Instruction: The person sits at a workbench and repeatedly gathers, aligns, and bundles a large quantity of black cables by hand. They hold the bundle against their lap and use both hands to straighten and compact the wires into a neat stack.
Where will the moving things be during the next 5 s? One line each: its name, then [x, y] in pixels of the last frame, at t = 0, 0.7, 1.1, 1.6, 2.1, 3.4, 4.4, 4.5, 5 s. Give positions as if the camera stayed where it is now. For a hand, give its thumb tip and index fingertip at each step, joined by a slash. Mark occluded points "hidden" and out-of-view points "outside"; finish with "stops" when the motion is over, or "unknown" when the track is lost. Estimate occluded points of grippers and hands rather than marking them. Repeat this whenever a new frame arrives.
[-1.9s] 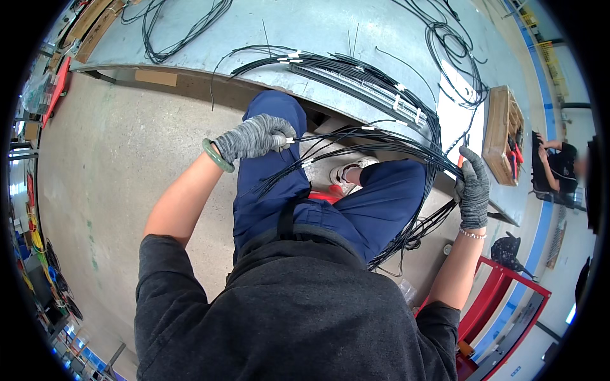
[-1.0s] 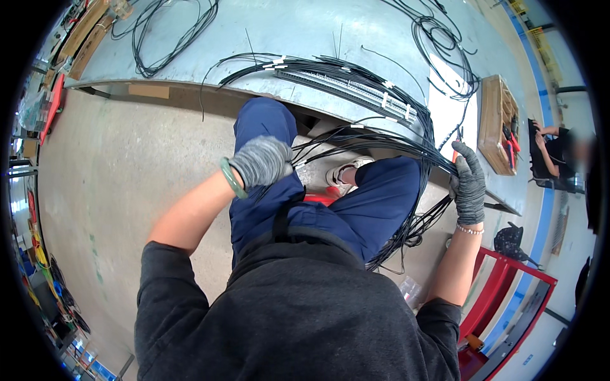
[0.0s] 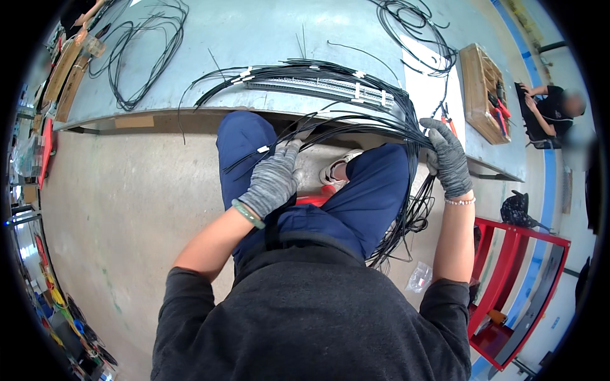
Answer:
bundle of black cables: [367, 128] [372, 121] [376, 119] [372, 115] [364, 124] [410, 104] [395, 97] [400, 98] [402, 99]
left hand: [300, 167]/[295, 146] [277, 133]/[279, 126] [284, 154]/[272, 149] [284, 158]/[280, 146] [298, 153]/[300, 139] [253, 207]/[259, 197] [351, 84]/[345, 77] [350, 77]/[347, 72] [322, 104]/[315, 100]
right hand: [432, 129]/[419, 126] [423, 125]/[409, 124] [419, 130]/[408, 122] [423, 130]/[411, 118] [424, 124]/[410, 117] [431, 115]/[422, 110] [441, 119]/[428, 111] [442, 117]/[426, 110] [436, 113]/[425, 110]

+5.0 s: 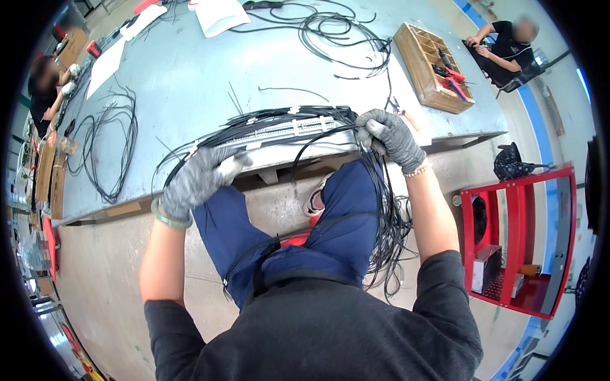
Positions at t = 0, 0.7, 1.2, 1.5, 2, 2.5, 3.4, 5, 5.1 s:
bundle of black cables: [324, 126] [334, 99] [317, 113] [318, 111] [308, 118] [299, 118] [276, 118] [342, 116] [344, 114]
left hand: [247, 166]/[246, 161] [237, 159]/[214, 137] [226, 168]/[227, 164] [219, 185]/[222, 180] [210, 190]/[213, 186] [206, 180]/[210, 177] [199, 129]/[200, 132] [290, 185]/[290, 157] [308, 188]/[312, 165]
right hand: [368, 122]/[358, 123] [413, 103]/[408, 101] [354, 109]/[350, 105] [354, 122]/[354, 108] [314, 183]/[304, 166] [347, 152]/[347, 157] [355, 114]/[359, 115] [349, 179]/[347, 173] [349, 181]/[346, 175]

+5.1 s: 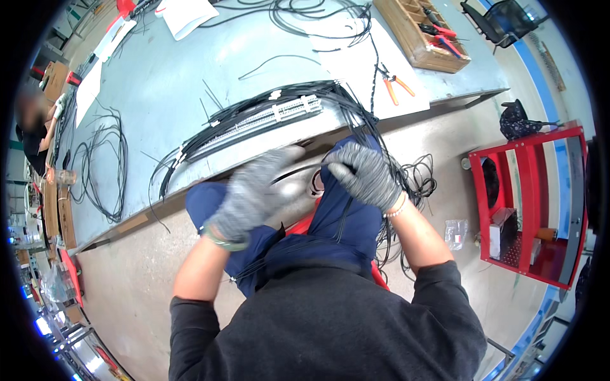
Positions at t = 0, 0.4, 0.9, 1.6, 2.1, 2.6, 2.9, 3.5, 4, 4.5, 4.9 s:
bundle of black cables: [319, 91] [334, 102] [343, 118] [315, 100] [268, 113] [267, 103] [272, 100] [294, 99] [302, 93] stops
left hand: [290, 179]/[291, 153] [327, 185]/[331, 153] [323, 238]/[330, 231] [300, 164]/[303, 159] [222, 157]/[224, 160] [208, 141]/[210, 136] [198, 124]/[199, 123] [255, 157]/[256, 144] [285, 160]/[297, 137] [301, 159]/[296, 153] [303, 161]/[302, 161]
right hand: [335, 164]/[332, 158] [340, 147]/[340, 141] [355, 173]/[348, 174] [317, 156]/[313, 146] [344, 89]/[346, 87] [339, 92]/[340, 88] [338, 89]/[340, 86] [331, 135]/[329, 128] [322, 147]/[316, 136] [327, 148]/[319, 138] [327, 155]/[319, 141]

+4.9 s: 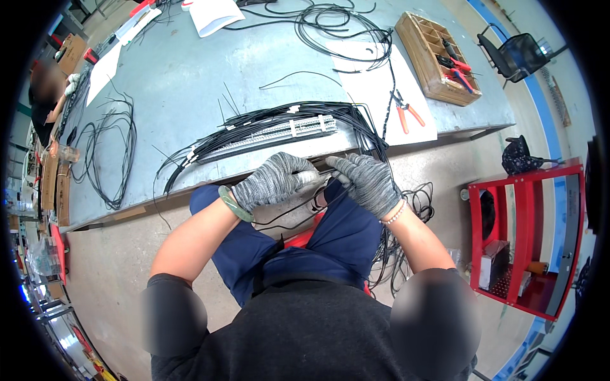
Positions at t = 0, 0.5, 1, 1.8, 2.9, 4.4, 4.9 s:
bundle of black cables: [324, 112] [317, 111] [276, 116] [277, 114] [340, 115] [347, 119] [353, 120]
left hand: [315, 178]/[313, 177] [291, 160]/[292, 161] [203, 137]/[200, 145] [194, 138]/[194, 142] [339, 178]/[342, 168] [336, 190]/[338, 186] [334, 190]/[336, 187]
right hand: [337, 175]/[332, 161] [345, 151]/[345, 146] [349, 112]/[352, 110] [354, 108]/[358, 107] [356, 181]/[355, 172] [350, 179]/[348, 165] [363, 189]/[365, 175]

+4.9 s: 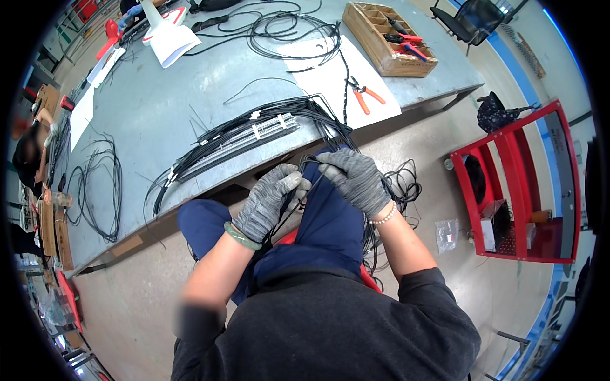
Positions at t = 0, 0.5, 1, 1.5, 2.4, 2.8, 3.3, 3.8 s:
bundle of black cables: [300, 109] [300, 110] [297, 110] [303, 106] [300, 104] [285, 129] [295, 121] [295, 119]
left hand: [296, 175]/[299, 173] [304, 176]/[305, 179] [304, 177]/[305, 179] [308, 174]/[308, 173] [210, 190]/[213, 185] [244, 181]/[244, 171] [275, 163]/[274, 154] [274, 173]/[271, 185]
right hand: [324, 168]/[324, 156] [320, 168]/[322, 154] [321, 168]/[317, 157] [322, 164]/[322, 161] [320, 136]/[321, 139] [332, 125]/[330, 131] [331, 129]/[330, 134] [322, 142]/[323, 140]

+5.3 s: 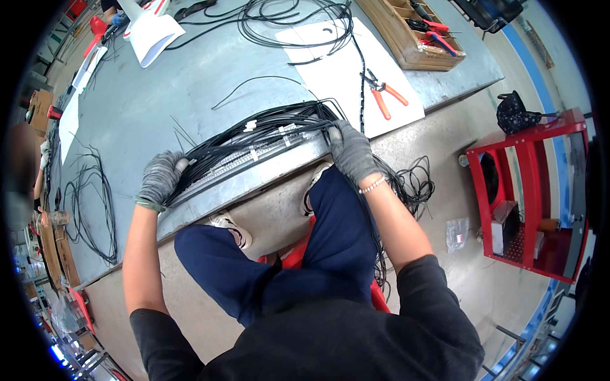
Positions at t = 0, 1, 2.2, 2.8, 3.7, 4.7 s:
bundle of black cables: [281, 122] [321, 122] [327, 129] [334, 121] [314, 109] [296, 110]
left hand: [186, 162]/[181, 158] [305, 92]/[305, 87] [308, 147]/[307, 96] [308, 147]/[304, 96] [297, 119]/[296, 111] [296, 119]/[289, 110]
right hand: [335, 127]/[336, 126] [331, 149]/[333, 135] [357, 152]/[364, 148] [382, 135]/[383, 134] [338, 100]/[340, 98] [343, 90]/[339, 91]

